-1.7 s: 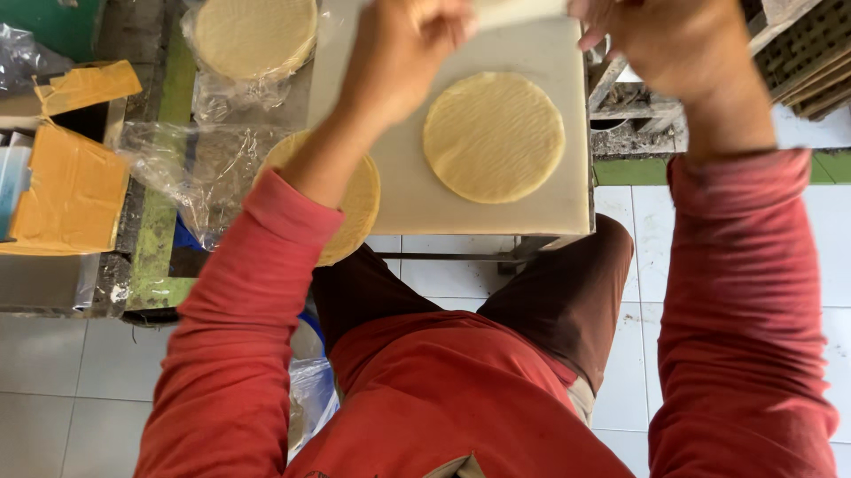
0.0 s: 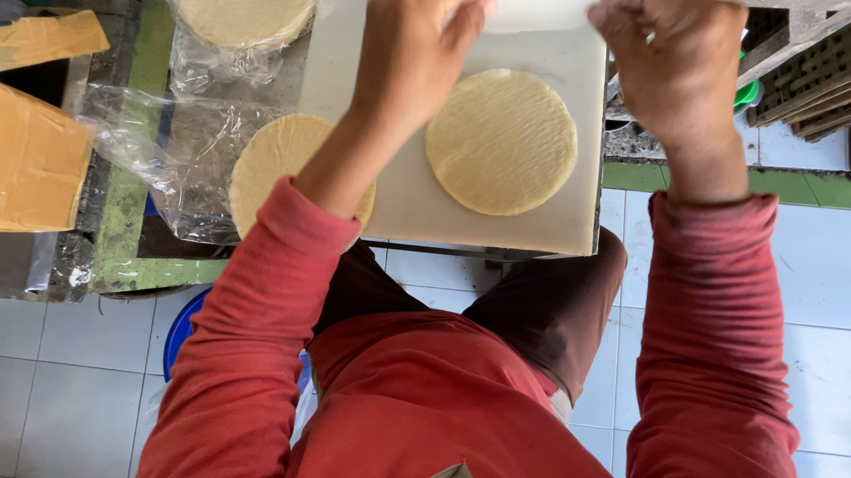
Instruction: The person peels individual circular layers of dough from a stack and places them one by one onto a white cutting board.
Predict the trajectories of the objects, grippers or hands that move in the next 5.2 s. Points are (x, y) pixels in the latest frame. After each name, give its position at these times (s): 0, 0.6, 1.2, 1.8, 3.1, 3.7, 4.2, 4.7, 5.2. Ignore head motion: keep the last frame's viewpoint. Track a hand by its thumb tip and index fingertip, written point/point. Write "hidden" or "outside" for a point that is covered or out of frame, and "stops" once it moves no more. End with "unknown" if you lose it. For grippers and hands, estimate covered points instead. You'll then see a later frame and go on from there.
thin round dough sheet: (535, 13) (499, 123) (500, 129) (482, 141) stops
thin round dough sheet: hidden hidden hidden hidden (233, 209) (226, 208) (233, 204) (219, 197) (218, 172)
stack of round dough sheets: (286, 173) (286, 173) (286, 173) (286, 173) (286, 173) (286, 173) (286, 173) (288, 192) (280, 188)
left hand: (480, 8)/(475, 13) (475, 178)/(480, 164) (474, 199)/(479, 190) (493, 193)/(480, 146) (223, 272)/(230, 260) (222, 276)/(228, 255) (217, 266)/(233, 257) (217, 262)/(231, 255) (214, 236)/(208, 219)
right hand: (603, 4)/(608, 18) (547, 177)/(549, 164) (573, 188)/(555, 172) (500, 150)/(507, 100) (219, 294)/(209, 283) (206, 275)/(216, 269) (211, 276)/(223, 266) (211, 236)/(226, 233) (202, 216)/(228, 202)

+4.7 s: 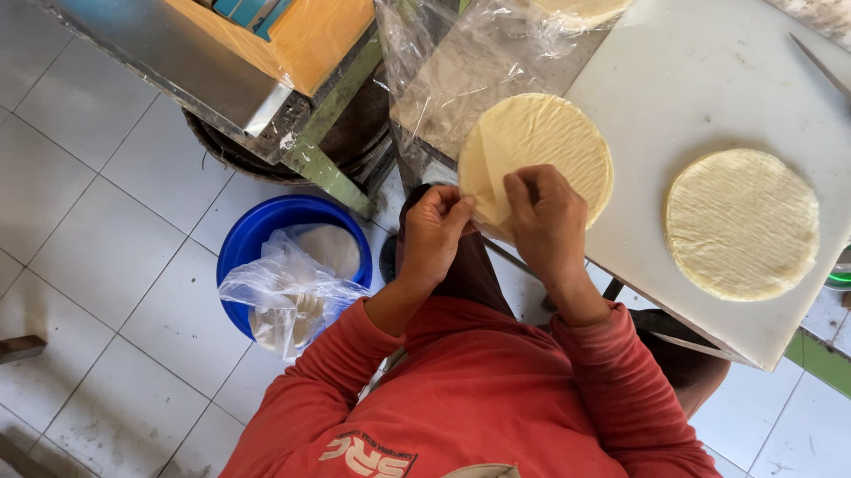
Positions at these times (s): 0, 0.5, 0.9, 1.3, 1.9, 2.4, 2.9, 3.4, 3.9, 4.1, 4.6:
thin round dough sheet: (543, 149) (560, 128) (541, 161) (548, 175) (610, 174) outside outside (825, 237) outside (779, 204) (770, 216)
stack of round dough sheets: (535, 165) (553, 162) (528, 160) (544, 163) (512, 147) (521, 154) stops
left hand: (469, 196)/(471, 194) (516, 179)/(507, 159) (509, 150)/(500, 139) (556, 133)/(547, 125) (490, 108)/(489, 112) (532, 135)/(513, 83) (808, 206)/(824, 172) outside (814, 181)/(841, 171) (721, 229)/(751, 225) (714, 245)/(732, 236)
right hand: (508, 176)/(516, 179) (520, 157)/(535, 154) (558, 140)/(558, 145) (557, 131)/(562, 133) (695, 138)/(682, 148) outside outside outside outside (828, 271)/(833, 265) (811, 291)/(823, 276)

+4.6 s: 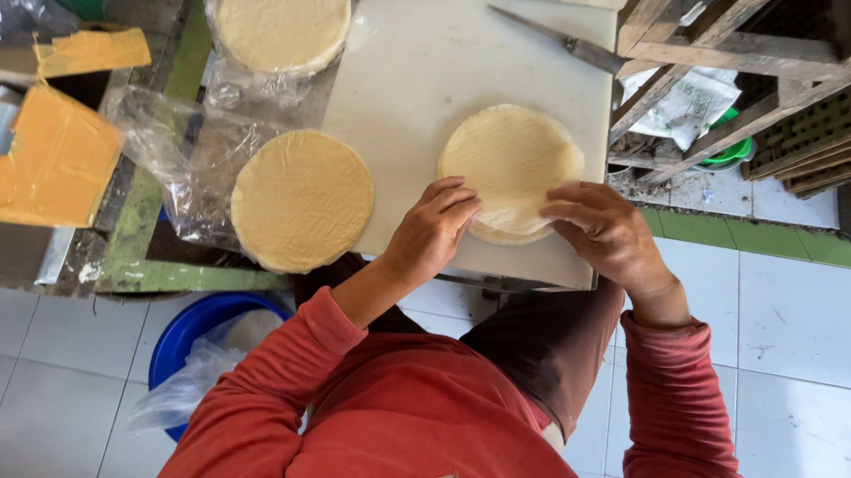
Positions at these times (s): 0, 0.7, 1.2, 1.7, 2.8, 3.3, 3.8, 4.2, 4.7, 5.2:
thin round dough sheet: hidden hidden hidden hidden (242, 207) (242, 207) (237, 198) (255, 204) (332, 164) (522, 93)
left hand: (472, 217)/(477, 204) (477, 242)/(475, 224) (477, 274)/(466, 236) (222, 269)/(221, 259) (225, 251)/(233, 237) (227, 240)/(244, 239) (233, 233)/(230, 232) (215, 202)/(237, 204) (214, 200)/(231, 218) (230, 202)/(208, 198)
right hand: (553, 226)/(548, 211) (557, 238)/(556, 218) (518, 210)/(532, 160) (248, 282)/(234, 264) (219, 251)/(227, 243) (232, 238)/(239, 234) (200, 219)/(207, 206) (211, 207)/(221, 199) (350, 98)/(351, 107) (540, 10)/(530, 28)

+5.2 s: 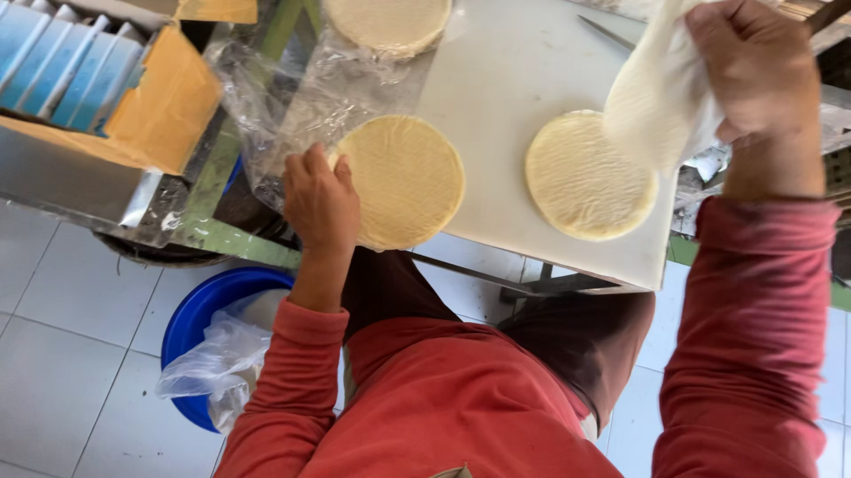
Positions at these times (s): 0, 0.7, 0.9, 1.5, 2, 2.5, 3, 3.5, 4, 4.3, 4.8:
thin round dough sheet: (661, 90) (604, 154) (605, 158) (612, 154) (666, 75) (609, 156) (612, 163) (609, 165) (605, 166) (604, 168) (583, 172)
left hand: (348, 159)/(327, 153) (571, 213)/(580, 186) (571, 199)/(580, 187) (583, 167)/(586, 158) (621, 77)/(630, 67) (570, 198)/(580, 190) (570, 204)/(580, 195) (556, 204)/(578, 198) (560, 212)/(574, 204) (568, 215)/(578, 206) (587, 216)/(586, 175)
right hand: (703, 17)/(685, 33) (611, 206)/(610, 193) (616, 210)/(619, 193) (629, 201)/(641, 170) (741, 70)/(732, 67) (653, 201)/(655, 190) (660, 212)/(664, 199) (659, 214)/(663, 200) (660, 218)/(662, 204) (659, 217)/(662, 206) (588, 163)/(599, 122)

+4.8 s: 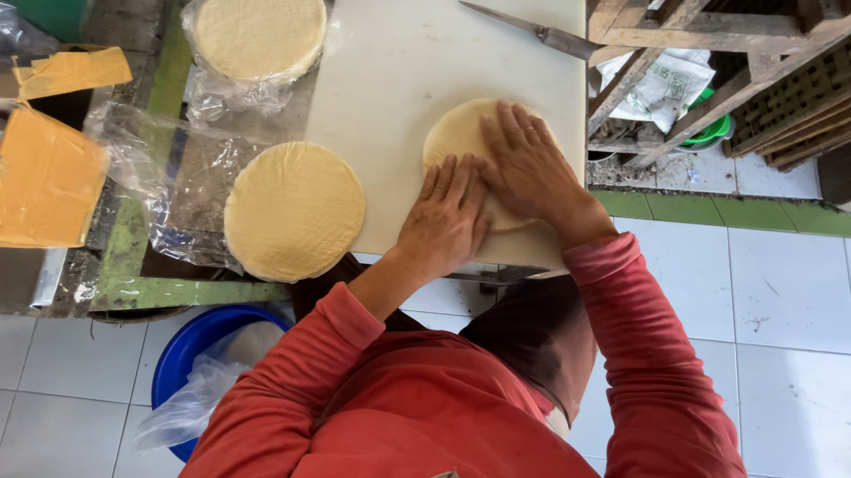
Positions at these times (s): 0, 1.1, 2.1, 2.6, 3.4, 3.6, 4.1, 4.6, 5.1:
thin round dough sheet: hidden hidden (235, 222) (231, 218) (231, 220) (242, 214) (270, 224) (393, 170) (536, 71)
stack of round dough sheets: (294, 211) (294, 211) (294, 211) (294, 211) (289, 213) (285, 215) (270, 226) (304, 220) (306, 213)
left hand: (489, 216)/(481, 172) (219, 287)/(221, 276) (225, 280)/(213, 263) (212, 272)/(209, 259) (217, 259)/(214, 251) (234, 268)/(216, 254) (232, 262)/(218, 247) (242, 249)/(221, 225) (363, 199)/(392, 176)
right hand: (481, 158)/(488, 111) (237, 305)/(221, 281) (212, 278)/(220, 272) (197, 265)/(213, 260) (219, 258)/(233, 250) (206, 252)/(247, 236) (256, 187)/(265, 191) (407, 112)/(406, 127) (548, 77)/(545, 79)

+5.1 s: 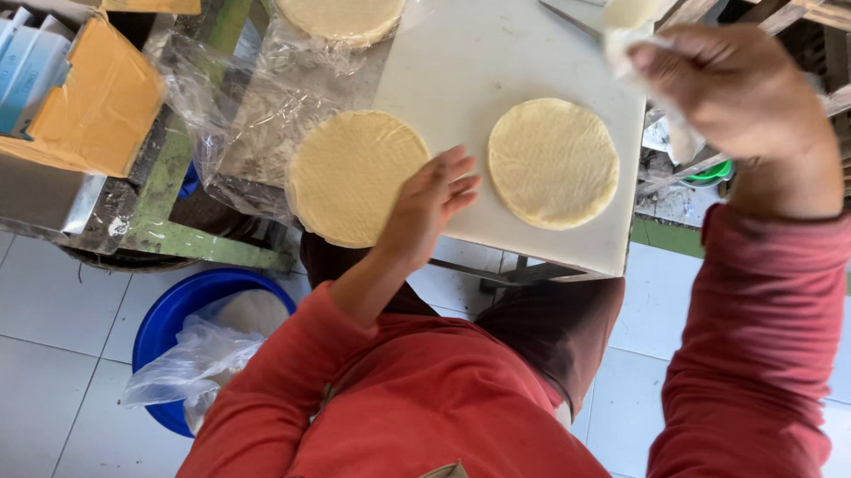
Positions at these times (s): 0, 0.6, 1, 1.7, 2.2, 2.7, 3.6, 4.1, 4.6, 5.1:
thin round dough sheet: (641, 60) (592, 156) (637, 53) (559, 148) (562, 150) (559, 152) (554, 157) stops
left hand: (444, 157)/(461, 145) (547, 151)/(551, 147) (572, 80)/(574, 65) (520, 197)/(529, 187) (525, 196)/(532, 190) (522, 182)/(510, 176) (502, 128)/(493, 128) (550, 174)/(546, 128) (568, 202)/(558, 139) (304, 227)/(278, 214)
right hand: (655, 66)/(644, 69) (647, 131)/(629, 139) (696, 73)/(692, 67) (604, 193)/(602, 180) (605, 200)/(605, 186) (583, 193)/(592, 157) (607, 138)/(619, 119) (556, 160)/(565, 120) (586, 169)/(602, 131) (451, 207)/(454, 185)

